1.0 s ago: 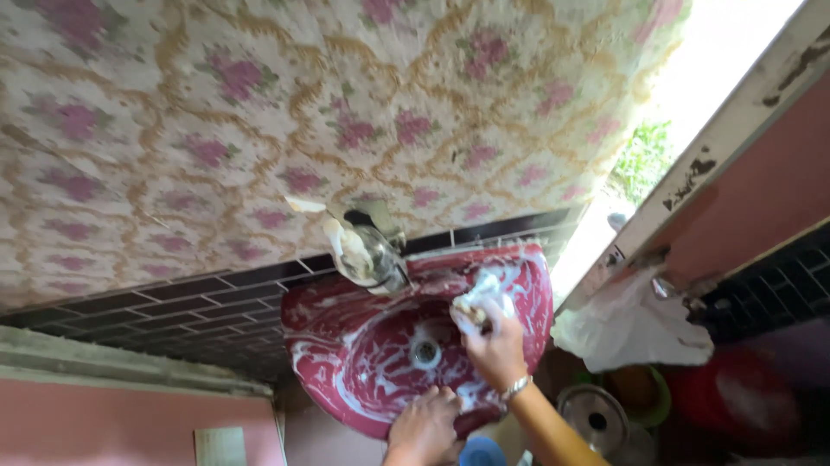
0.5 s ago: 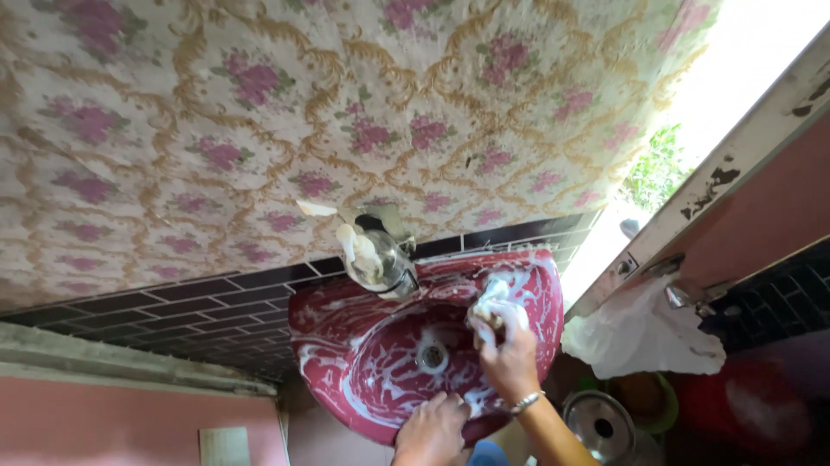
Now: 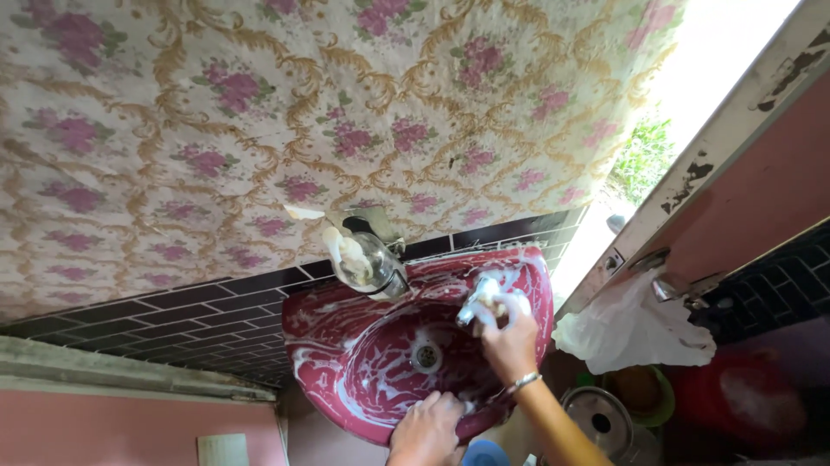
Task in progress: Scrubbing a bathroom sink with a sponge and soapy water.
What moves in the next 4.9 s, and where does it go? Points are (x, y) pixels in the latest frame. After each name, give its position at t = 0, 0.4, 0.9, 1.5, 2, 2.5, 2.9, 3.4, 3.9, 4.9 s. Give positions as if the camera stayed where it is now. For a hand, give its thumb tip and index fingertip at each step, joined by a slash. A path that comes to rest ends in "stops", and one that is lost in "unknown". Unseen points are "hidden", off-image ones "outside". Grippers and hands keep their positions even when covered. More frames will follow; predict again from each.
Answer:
soapy sponge: (499, 309) (482, 324) (508, 307) (510, 298) (468, 270) (457, 289) (453, 307) (465, 308) (510, 324) (494, 324)
left hand: (457, 445)/(462, 411) (465, 447)/(463, 412) (463, 448)/(463, 413) (456, 435)/(460, 408) (451, 437)/(455, 422) (452, 447)/(455, 424) (451, 425)/(459, 416) (450, 424)/(459, 415) (450, 429)/(462, 411) (457, 421)/(460, 411)
right hand: (475, 311)/(488, 304) (470, 327)/(474, 310) (485, 312)/(494, 300) (495, 299)/(502, 294) (468, 278)/(469, 279) (466, 295)/(473, 290) (458, 305)/(469, 299) (465, 312)/(470, 306) (483, 330)/(489, 321) (473, 326)/(480, 318)

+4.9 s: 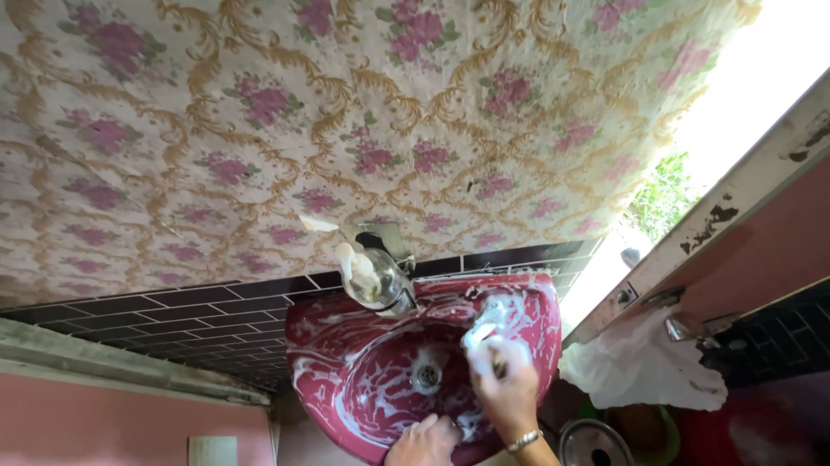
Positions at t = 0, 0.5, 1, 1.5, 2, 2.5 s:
soapy sponge: (497, 355) (501, 344) (499, 337) (526, 326) (487, 323) (537, 333)
left hand: (451, 450)/(455, 439) outside/(455, 439) outside/(458, 439) outside/(459, 441) outside/(453, 445) outside/(457, 445)
right hand: (475, 355)/(482, 346) (481, 339)/(499, 336) (479, 334)/(493, 331) (505, 320)/(509, 317) (486, 331)/(478, 313) (524, 351)/(520, 339)

